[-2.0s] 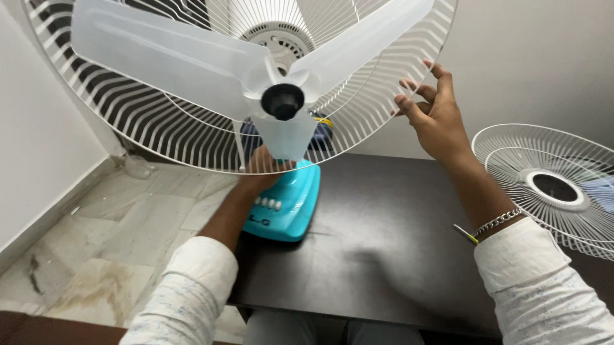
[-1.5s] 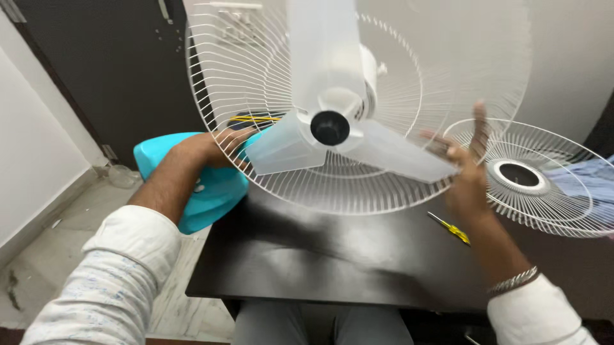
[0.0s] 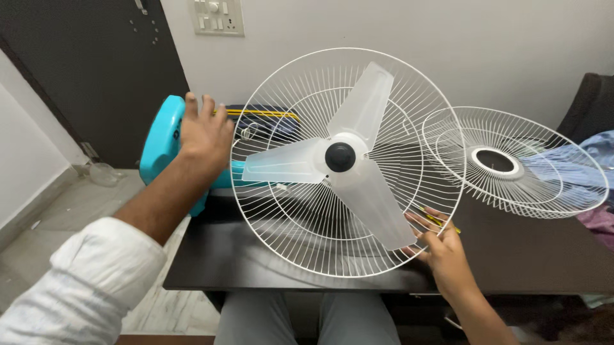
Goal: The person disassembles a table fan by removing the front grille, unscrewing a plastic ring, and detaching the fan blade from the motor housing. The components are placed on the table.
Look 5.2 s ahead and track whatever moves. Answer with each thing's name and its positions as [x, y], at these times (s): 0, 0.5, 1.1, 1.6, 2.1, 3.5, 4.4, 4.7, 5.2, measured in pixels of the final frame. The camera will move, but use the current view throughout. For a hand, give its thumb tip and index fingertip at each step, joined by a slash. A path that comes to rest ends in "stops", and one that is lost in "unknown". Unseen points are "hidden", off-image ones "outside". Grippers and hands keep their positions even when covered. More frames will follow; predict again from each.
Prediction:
translucent white three-wing fan blade: [340, 165] [340, 165] [354, 164] stops
black blade locking cap: [340, 157] [340, 157] [352, 156] [345, 155] [351, 152] [352, 152] [349, 154] [346, 157] [345, 158]
left hand: [223, 157]/[225, 121] [308, 180]/[304, 153] [353, 169]/[361, 148] [358, 166]/[347, 141] [358, 166]/[348, 143] [362, 155]/[332, 155] [354, 163]/[338, 144] [341, 170]/[342, 147] [346, 168]/[365, 154]
right hand: [424, 231]/[425, 210] [443, 203]/[476, 183] [371, 186]/[377, 180] [370, 189]/[381, 177] [379, 181]/[389, 158] [351, 222]/[391, 169] [420, 153]/[433, 131] [376, 167]/[407, 139] [353, 210]/[375, 174]

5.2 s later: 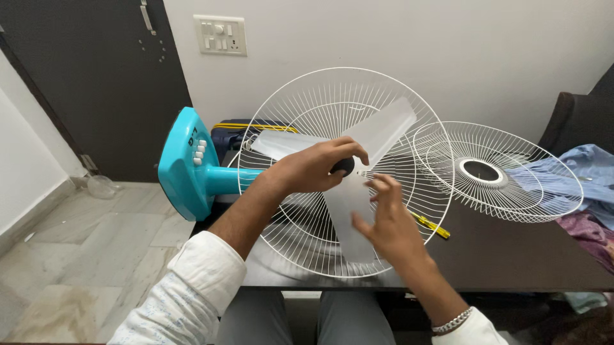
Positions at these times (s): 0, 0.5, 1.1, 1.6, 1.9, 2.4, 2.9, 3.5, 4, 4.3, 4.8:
left hand: [345, 175]/[363, 162] [354, 179]/[359, 158] [347, 176]/[357, 144] [348, 180]/[350, 151] [342, 180]/[351, 158] [345, 180]/[351, 162] [349, 183]/[359, 168] [349, 180]/[364, 157] [347, 177]/[359, 150] [347, 179]/[353, 145] [338, 175]/[340, 133]
right hand: [351, 216]/[371, 181] [379, 193]/[397, 201] [358, 215]/[381, 178] [364, 212]/[384, 218] [359, 221]/[394, 173] [348, 229]/[383, 176] [365, 204]/[383, 174] [389, 191]/[397, 183] [344, 207]/[377, 164] [342, 199]/[370, 160] [340, 181]/[334, 159]

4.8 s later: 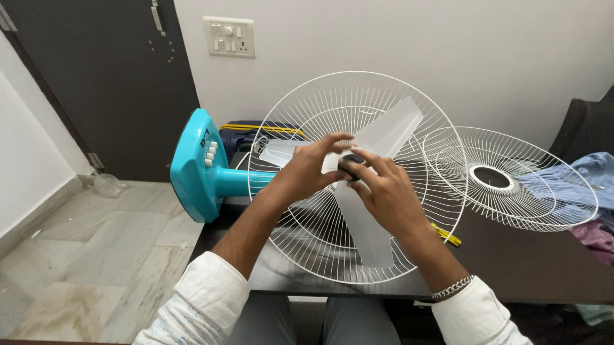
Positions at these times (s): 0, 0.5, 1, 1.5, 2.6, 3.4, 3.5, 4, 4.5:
black blade locking cap: [350, 167] [353, 169] [350, 166] [350, 166] [346, 267] [362, 247] [374, 241] [476, 217] [534, 182]
left hand: [348, 178]/[350, 136] [336, 200]/[332, 142] [338, 207]/[327, 147] [340, 210]/[327, 151] [360, 251]/[360, 230] [371, 268]/[373, 222] [387, 264]/[386, 210] [425, 249]/[427, 210] [457, 233]/[459, 212]
right hand: [349, 185]/[344, 162] [346, 187]/[366, 165] [339, 191]/[356, 152] [342, 185]/[355, 154] [349, 186]/[358, 170] [382, 266]/[371, 240] [384, 269]/[381, 248] [490, 235]/[487, 223] [539, 190]/[542, 184]

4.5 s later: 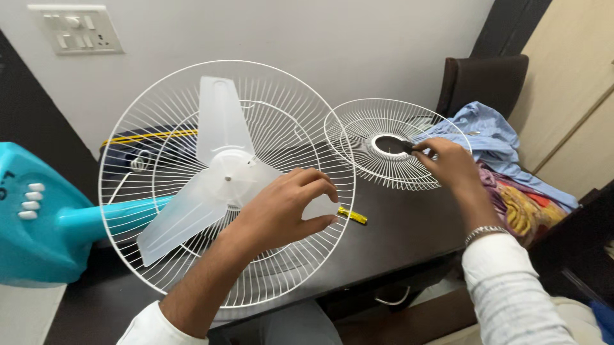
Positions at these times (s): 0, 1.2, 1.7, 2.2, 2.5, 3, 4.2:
translucent white three-wing fan blade: [229, 179] [229, 179] [229, 179] [221, 174] [221, 176] [215, 175] [433, 90]
black blade locking cap: [409, 148] hidden [399, 181] stops
left hand: [335, 222]/[334, 200] [279, 183]/[272, 159] [199, 246]/[159, 179] [177, 239]/[152, 198] [169, 239]/[151, 205] [169, 243]/[140, 205] [271, 193]/[265, 173]
right hand: [413, 155]/[415, 148] [336, 193]/[338, 183] [269, 225]/[286, 165] [295, 217]/[309, 169] [292, 218]/[312, 181] [294, 216]/[312, 183] [452, 173]/[501, 141]

